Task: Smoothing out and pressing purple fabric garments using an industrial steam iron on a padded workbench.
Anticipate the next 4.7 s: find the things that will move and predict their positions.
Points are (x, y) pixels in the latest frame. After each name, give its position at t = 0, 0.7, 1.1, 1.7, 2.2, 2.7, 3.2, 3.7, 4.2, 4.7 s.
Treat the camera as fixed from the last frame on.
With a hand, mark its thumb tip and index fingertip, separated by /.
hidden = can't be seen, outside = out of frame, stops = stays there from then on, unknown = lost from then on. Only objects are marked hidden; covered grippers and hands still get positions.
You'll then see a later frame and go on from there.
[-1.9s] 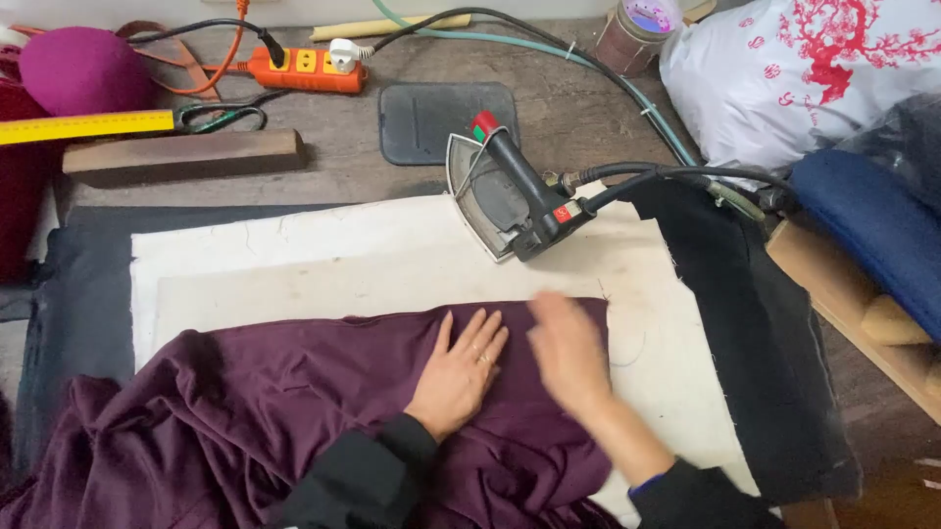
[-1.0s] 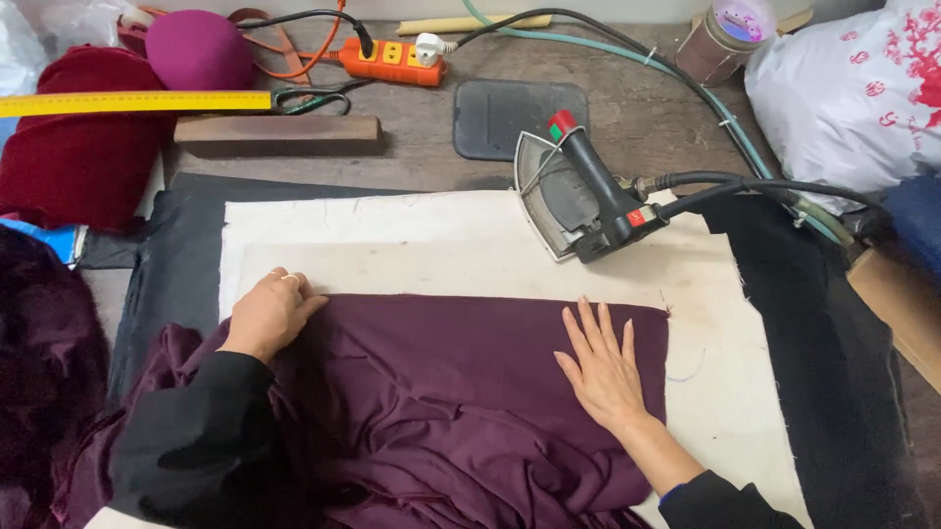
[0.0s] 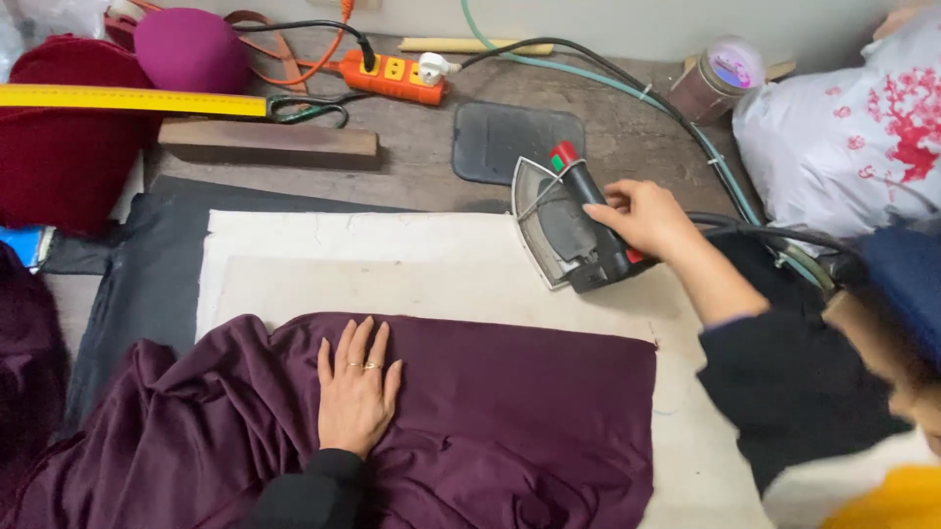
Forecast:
steam iron with black handle: (579, 220) (579, 336) (616, 369) (530, 361) (432, 352) (471, 370) (647, 353) (551, 219) (559, 222) (559, 222)
purple satin garment: (375, 426) (375, 426) (375, 426) (367, 449) (347, 458) (349, 462) (360, 455) (359, 455) (342, 525) outside
left hand: (400, 363)/(385, 326) (401, 368)/(390, 326) (399, 365)/(389, 325) (376, 321)/(355, 316) (287, 321)/(267, 325) (279, 322)/(263, 331) (282, 321)/(265, 337) (295, 333)/(286, 333) (418, 405)/(418, 387) (267, 457)/(268, 450)
right hand: (587, 209)/(604, 194) (551, 334)/(584, 325) (597, 378)/(628, 374) (497, 367)/(531, 360) (380, 358)/(424, 340) (422, 371)/(460, 349) (623, 317)/(667, 344) (517, 163)/(563, 201) (470, 391)/(464, 387) (678, 410)/(664, 428)

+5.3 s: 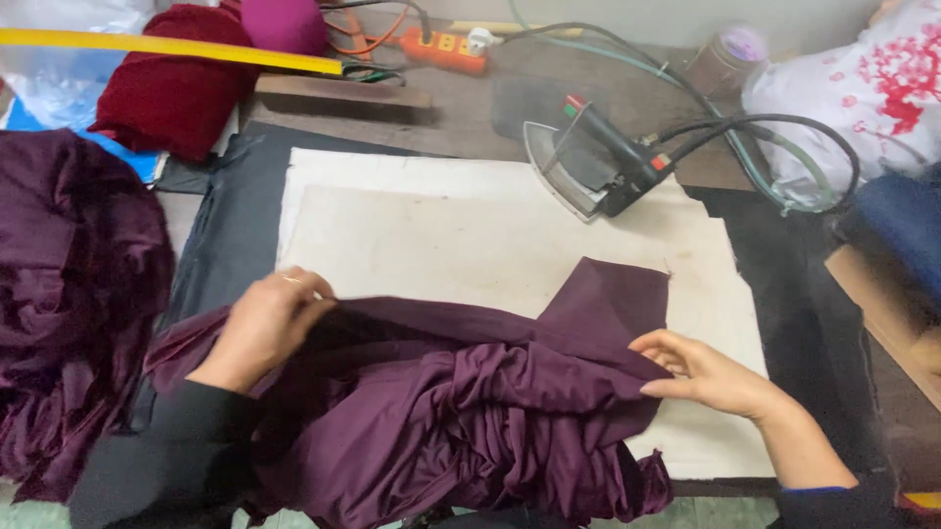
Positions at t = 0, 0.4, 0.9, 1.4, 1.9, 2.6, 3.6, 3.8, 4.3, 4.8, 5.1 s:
steam iron with black handle: (591, 162) (591, 162) (591, 162) (591, 162) (591, 162) (591, 162) (591, 162) (591, 162) (575, 208) (524, 288) (451, 275)
purple satin garment: (448, 404) (440, 377) (495, 383) (471, 365) (470, 360) (454, 365) (469, 363) (463, 357) (459, 363) (430, 369) (417, 374)
left hand: (331, 305)/(330, 304) (270, 252)/(274, 228) (155, 257)/(174, 261) (329, 261)/(327, 262) (332, 261)/(330, 257) (457, 291)/(453, 277) (355, 265)/(337, 261) (358, 266)/(341, 264) (358, 268)/(342, 265) (351, 262)/(340, 266) (343, 261)/(337, 261)
right hand: (642, 391)/(629, 357) (652, 343)/(647, 337) (898, 371)/(896, 343) (616, 316)/(614, 306) (626, 311)/(623, 302) (618, 308)/(617, 299) (610, 169)/(632, 129) (577, 127)/(592, 138) (543, 190)/(589, 204) (497, 285)/(528, 282) (411, 267)/(451, 264)

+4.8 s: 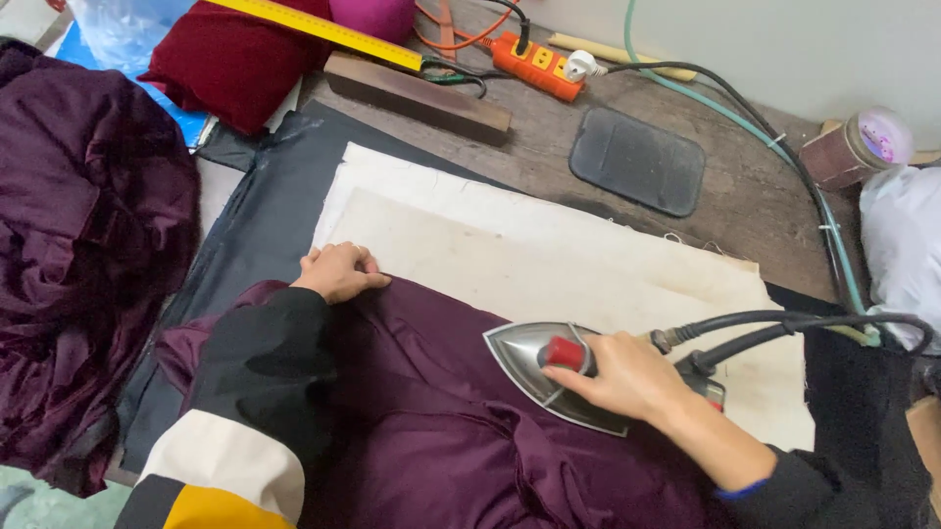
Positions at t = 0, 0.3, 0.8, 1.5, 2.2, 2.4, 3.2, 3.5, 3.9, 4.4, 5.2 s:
steam iron with black handle: (570, 376) (493, 341) (551, 366) (685, 260) (693, 262) (693, 262) (693, 262) (693, 262) (693, 262) (696, 265) (678, 300)
purple satin garment: (441, 419) (426, 420) (443, 416) (458, 421) (523, 493) (523, 491) (477, 465) (494, 430) (492, 426) (474, 419) (474, 421)
left hand: (386, 282)/(373, 282) (377, 277)/(371, 274) (359, 257)/(361, 260) (395, 292)/(388, 289) (394, 400)/(385, 390) (373, 395)/(368, 388) (289, 306)/(280, 322) (378, 273)/(373, 269) (386, 273)/(371, 266) (500, 342)/(496, 324) (531, 330)/(524, 326)
right hand: (544, 375)/(578, 374) (453, 332)/(497, 331) (515, 363)/(550, 355) (674, 210)/(720, 188) (724, 393)/(713, 374) (749, 408)/(739, 405) (710, 449)/(704, 462) (637, 403)/(630, 403) (690, 344)/(696, 337) (690, 219)/(700, 241) (661, 265)/(693, 292)

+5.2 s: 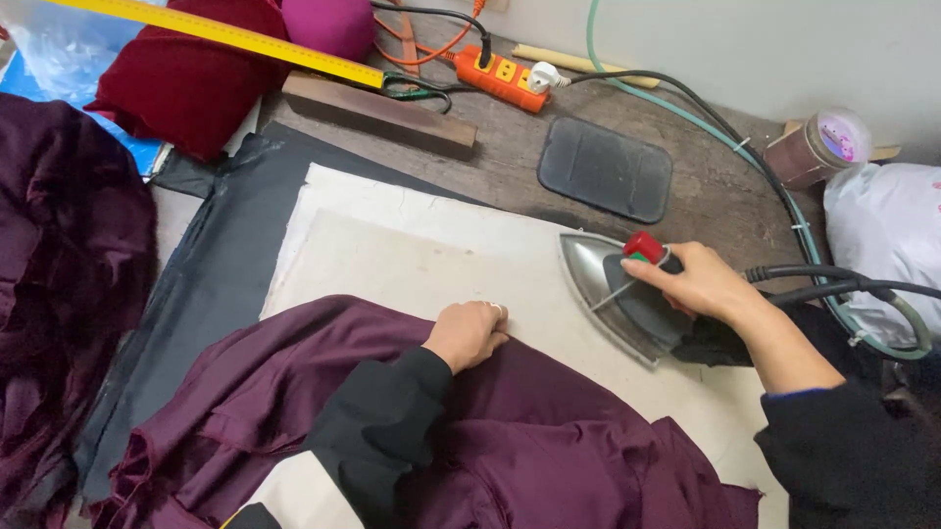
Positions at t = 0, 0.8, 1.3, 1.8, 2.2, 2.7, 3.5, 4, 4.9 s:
steam iron with black handle: (644, 300) (592, 336) (544, 316) (465, 302) (429, 294) (633, 265) (656, 259) stops
purple satin garment: (448, 433) (448, 431) (445, 431) (437, 428) (425, 425) (410, 437) (447, 499) outside (476, 455)
left hand: (503, 338)/(496, 334) (471, 332)/(460, 323) (404, 322)/(389, 314) (333, 313)/(305, 310) (303, 318)/(281, 320) (314, 311)/(309, 307) (328, 413)/(323, 398) (273, 392)/(276, 385) (368, 292)/(353, 299)
right hand: (625, 267)/(658, 292) (568, 345)/(596, 338) (520, 333)/(554, 320) (435, 325)/(470, 299) (383, 304)/(423, 286) (608, 208)/(653, 255) (578, 398)/(584, 411) (559, 508)/(572, 509) (572, 397)/(570, 396)

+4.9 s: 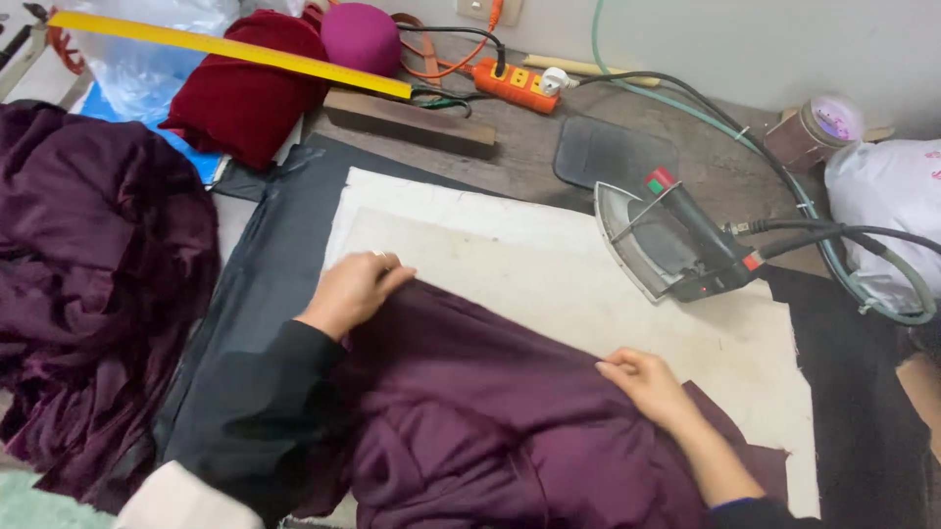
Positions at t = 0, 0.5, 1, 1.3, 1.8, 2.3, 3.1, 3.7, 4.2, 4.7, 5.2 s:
steam iron with black handle: (668, 238) (668, 238) (668, 238) (668, 238) (668, 238) (668, 238) (667, 240) (548, 308) (512, 302) (576, 279) (653, 228)
purple satin garment: (515, 419) (515, 411) (511, 416) (508, 412) (507, 414) (509, 410) (505, 401) (499, 403) (490, 395) (486, 398) (481, 396)
left hand: (412, 271)/(398, 280) (449, 304)/(431, 286) (446, 289)/(445, 264) (470, 363)/(473, 343) (471, 365)/(470, 352) (447, 292)/(437, 277) (443, 285)/(410, 277) (441, 285)/(413, 272) (415, 278)/(403, 276) (411, 272)/(392, 275) (415, 282)/(406, 279)
right hand: (599, 367)/(597, 368) (593, 370)/(594, 373) (596, 366)/(606, 355) (564, 369)/(551, 362) (559, 369)/(552, 362) (558, 368)/(551, 367) (648, 190)/(658, 216) (524, 308)/(553, 309) (487, 297)/(518, 297) (534, 257)/(566, 270) (634, 188)/(678, 180)

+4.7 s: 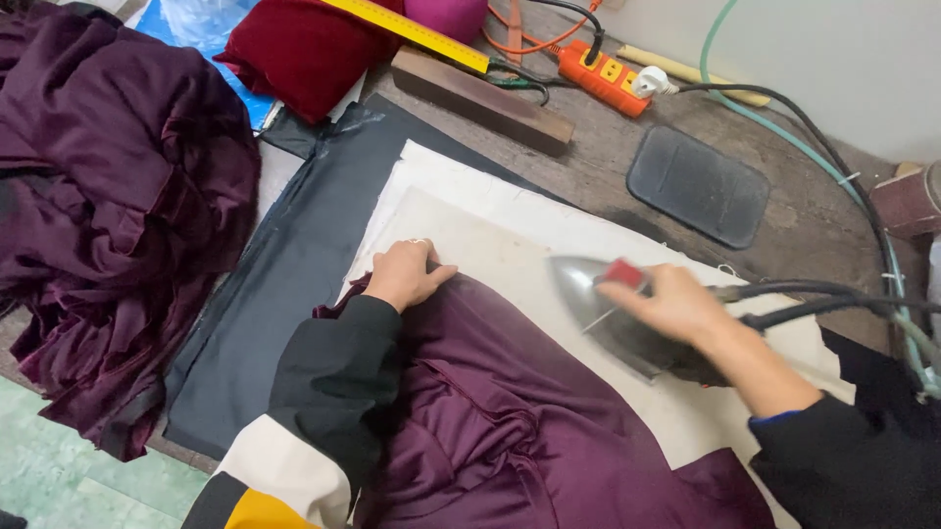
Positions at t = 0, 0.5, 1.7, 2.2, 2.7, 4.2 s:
steam iron with black handle: (635, 317) (731, 274) (740, 278) stops
purple satin garment: (507, 419) (505, 420) (509, 473) (528, 478) (542, 454) (551, 443)
left hand: (454, 268)/(433, 267) (458, 283)/(448, 277) (400, 337)/(401, 328) (387, 305)/(394, 303) (464, 284)/(452, 284) (536, 323)/(530, 303)
right hand: (598, 287)/(627, 305) (722, 226)/(774, 227) (584, 390)/(576, 380) (624, 367)/(618, 354) (625, 411)/(624, 422) (572, 346)/(572, 336)

